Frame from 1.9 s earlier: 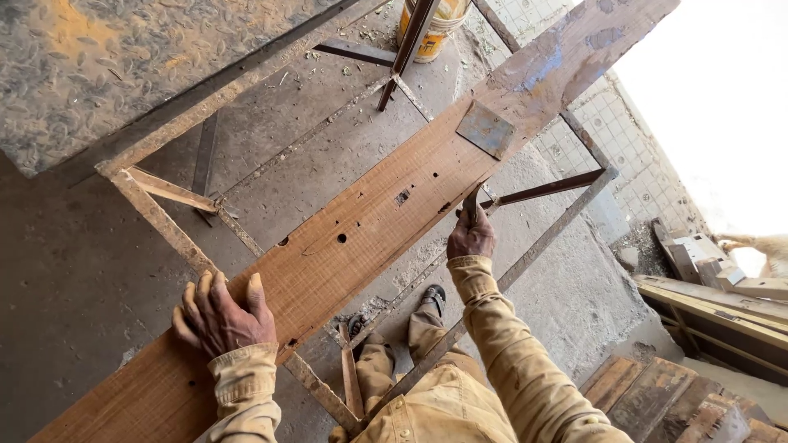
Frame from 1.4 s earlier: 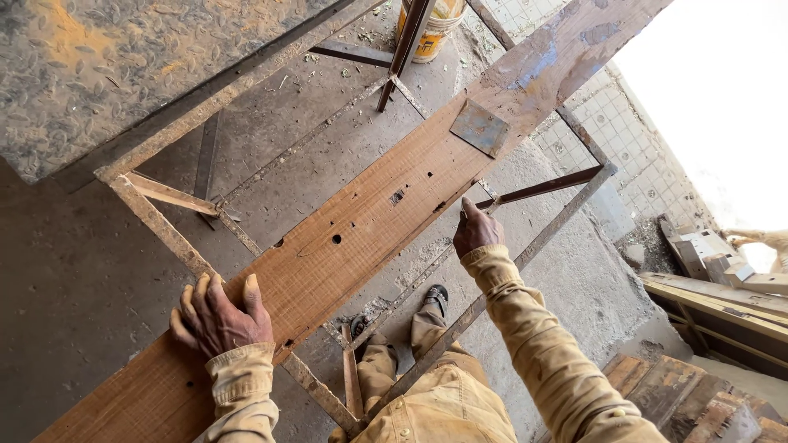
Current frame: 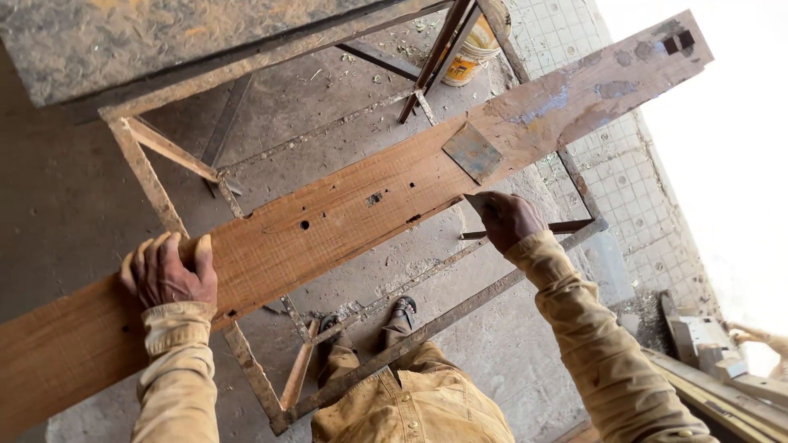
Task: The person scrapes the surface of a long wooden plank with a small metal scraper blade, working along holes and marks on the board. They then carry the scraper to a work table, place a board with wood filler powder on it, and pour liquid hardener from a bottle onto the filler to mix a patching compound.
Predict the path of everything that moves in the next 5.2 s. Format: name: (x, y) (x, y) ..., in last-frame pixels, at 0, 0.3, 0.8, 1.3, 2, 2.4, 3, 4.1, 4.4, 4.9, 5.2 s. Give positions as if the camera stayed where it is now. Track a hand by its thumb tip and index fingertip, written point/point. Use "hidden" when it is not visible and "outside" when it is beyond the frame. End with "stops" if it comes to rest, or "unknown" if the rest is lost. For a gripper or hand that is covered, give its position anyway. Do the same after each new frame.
paint-stained square metal scraper blade: (485, 207) (478, 212) (478, 223) (475, 229) (438, 251) (440, 220) (432, 222) (431, 231) (473, 238) (455, 256) (450, 257)
left hand: (207, 241)/(180, 241) (209, 240)/(183, 239) (215, 234)/(186, 237) (211, 232)/(185, 235) (203, 233)/(178, 235) (203, 234)/(179, 238) (205, 235)/(180, 237) (205, 228)/(178, 234) (237, 231)/(212, 225) (474, 302)/(451, 264) (457, 275)/(447, 264)
right hand: (486, 210)/(479, 199) (476, 211)/(471, 209) (482, 222)/(473, 217) (481, 228)/(473, 223) (440, 259)/(426, 247) (447, 227)/(432, 216) (442, 230)/(425, 220) (444, 233)/(423, 233) (488, 233)/(480, 227) (460, 259)/(448, 241) (480, 250)/(464, 252)

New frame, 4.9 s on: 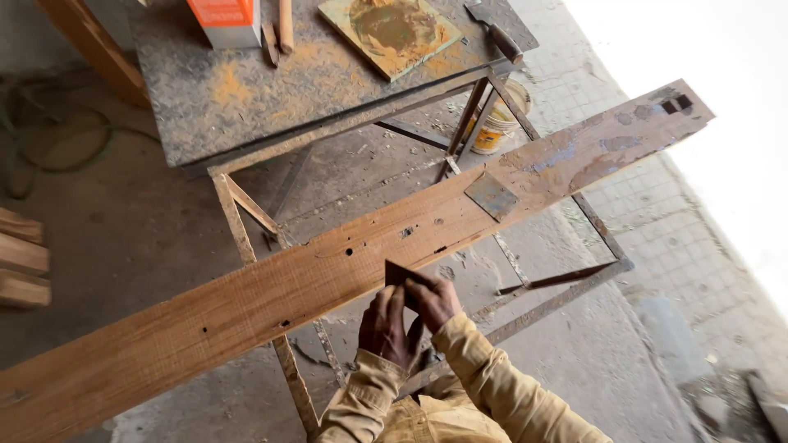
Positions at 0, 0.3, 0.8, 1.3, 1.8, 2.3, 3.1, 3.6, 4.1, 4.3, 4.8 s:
paint-stained square metal scraper blade: (404, 282) (399, 282) (382, 268) (362, 244) (347, 235) (357, 228) (347, 224) stops
dark gray square metal scraper blade: (491, 196) (491, 196) (468, 178) (474, 200) (479, 165) (435, 133) (471, 234) (481, 241) (496, 263) (510, 226) (480, 231)
left hand: (423, 318)/(398, 286) (405, 296)/(397, 288) (361, 279)/(364, 275) (346, 255)/(349, 254) (325, 238)/(326, 242) (340, 233)/(336, 234) (330, 223)/(328, 229) stops
right hand: (410, 284)/(401, 273) (419, 272)/(413, 279) (476, 195)/(506, 182) (502, 197)/(503, 199) (491, 151)/(487, 151) (442, 109)/(436, 107) (483, 227)/(476, 206) (495, 230)/(488, 221) (502, 250)/(501, 244) (516, 213)/(508, 201) (486, 216)/(474, 212)

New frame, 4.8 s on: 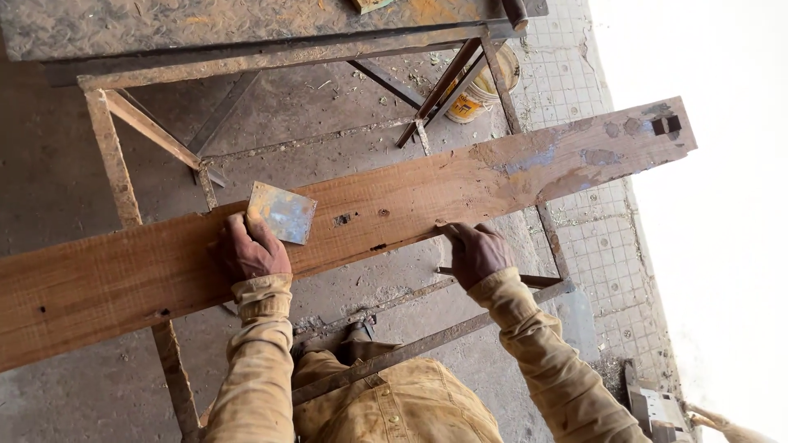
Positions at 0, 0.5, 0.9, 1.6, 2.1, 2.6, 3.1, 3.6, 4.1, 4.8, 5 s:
dark gray square metal scraper blade: (451, 231) (454, 218) (494, 200) (475, 217) (485, 205) (462, 222) (453, 224) (471, 206) (470, 192) (475, 190) (461, 209)
right hand: (455, 236)/(443, 226) (461, 221)/(447, 214) (502, 201)/(479, 192) (481, 230)/(469, 222) (497, 208)/(481, 201) (469, 233)/(456, 223) (471, 232)/(452, 220) (474, 211)/(464, 200) (478, 204)/(467, 187) (477, 196)/(465, 183) (471, 221)/(459, 208)

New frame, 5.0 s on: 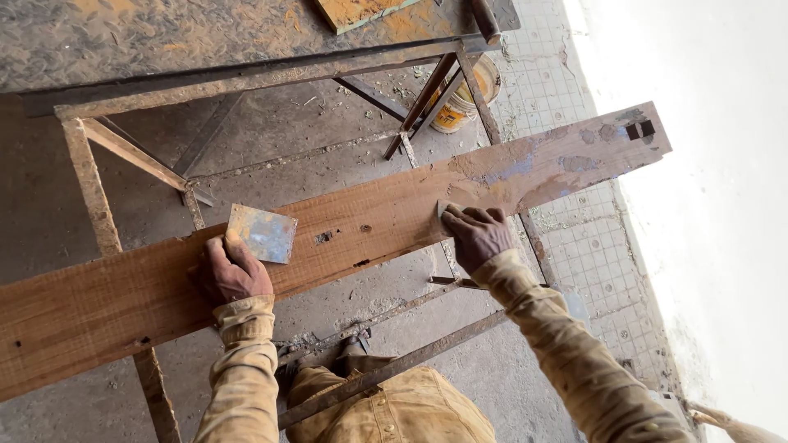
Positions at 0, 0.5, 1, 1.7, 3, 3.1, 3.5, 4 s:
paint-stained square metal scraper blade: (261, 234) (260, 235) (257, 233) (261, 202) (301, 239) (305, 238) (312, 233) (292, 244)
dark gray square metal scraper blade: (446, 215) (474, 217) (462, 212) (452, 273) (432, 282) (426, 277) (379, 272) (310, 273)
left hand: (235, 234)/(231, 242) (231, 237)/(231, 241) (230, 235)/(227, 240) (227, 206)/(221, 202) (267, 272)/(260, 235) (272, 276)/(260, 238) (293, 253)/(303, 265) (300, 269)/(305, 267)
right hand: (456, 227)/(444, 214) (480, 217)/(477, 208) (468, 243)/(460, 206) (458, 279)/(451, 266) (436, 281)/(433, 273) (430, 276)/(427, 267) (379, 280)/(373, 261) (323, 284)/(296, 266)

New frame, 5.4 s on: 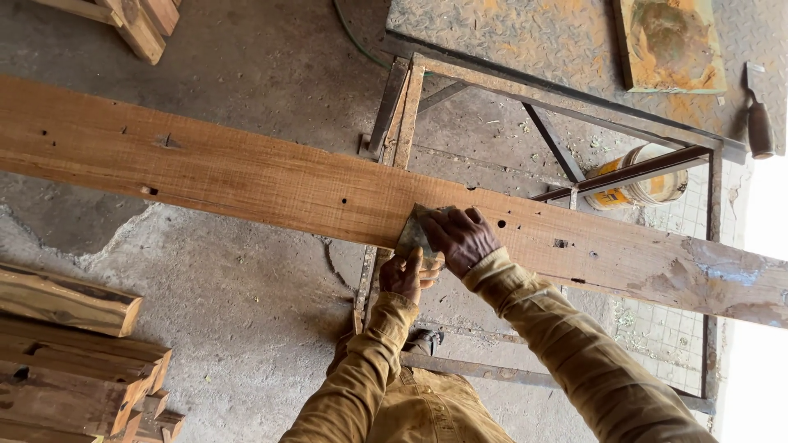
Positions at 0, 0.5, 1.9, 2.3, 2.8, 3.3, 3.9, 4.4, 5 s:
paint-stained square metal scraper blade: (417, 231) (420, 230) (423, 218) (427, 220) (426, 220) (417, 226) (427, 220) stops
dark gray square metal scraper blade: (436, 218) (434, 237) (439, 211) (443, 208) (438, 215) (433, 210) (446, 220) (446, 226) (438, 199)
left hand: (418, 248)/(426, 254) (417, 250)/(420, 248) (419, 238)/(421, 237) (425, 241)/(427, 237) (422, 245)/(426, 242) (420, 240)/(423, 236) (423, 237)/(421, 228) (421, 238)/(423, 235) (421, 239)/(422, 236)
right hand: (435, 230)/(422, 214) (431, 251)/(420, 233) (440, 230)/(428, 212) (442, 224)/(431, 206) (437, 233)/(421, 214) (426, 229)/(414, 200) (445, 238)/(433, 215) (441, 244)/(431, 219) (440, 215)/(425, 193)

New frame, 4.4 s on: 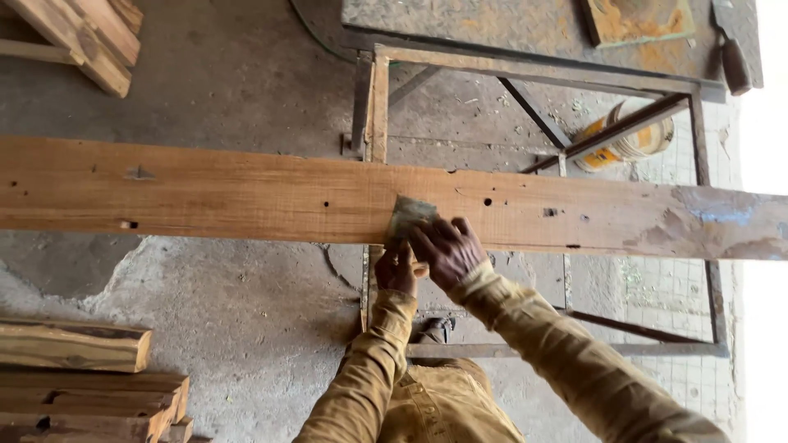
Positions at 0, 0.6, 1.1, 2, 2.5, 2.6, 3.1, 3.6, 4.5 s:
dark gray square metal scraper blade: (425, 231) (416, 203) (425, 218) (493, 227) (447, 240) (436, 239) (433, 223) (432, 222) (422, 214)
left hand: (406, 241)/(409, 238) (405, 243)/(408, 239) (404, 239)/(412, 243) (398, 238)/(391, 217) (416, 237)/(411, 252) (417, 235)/(418, 249) (413, 236)/(413, 232) stops
right hand: (422, 249)/(409, 226) (420, 219)/(402, 198) (432, 242)/(417, 213) (490, 226)/(483, 211) (456, 250)/(440, 234) (450, 249)/(430, 230) (436, 232)/(419, 217) (429, 238)/(417, 220) (420, 228)/(404, 211)

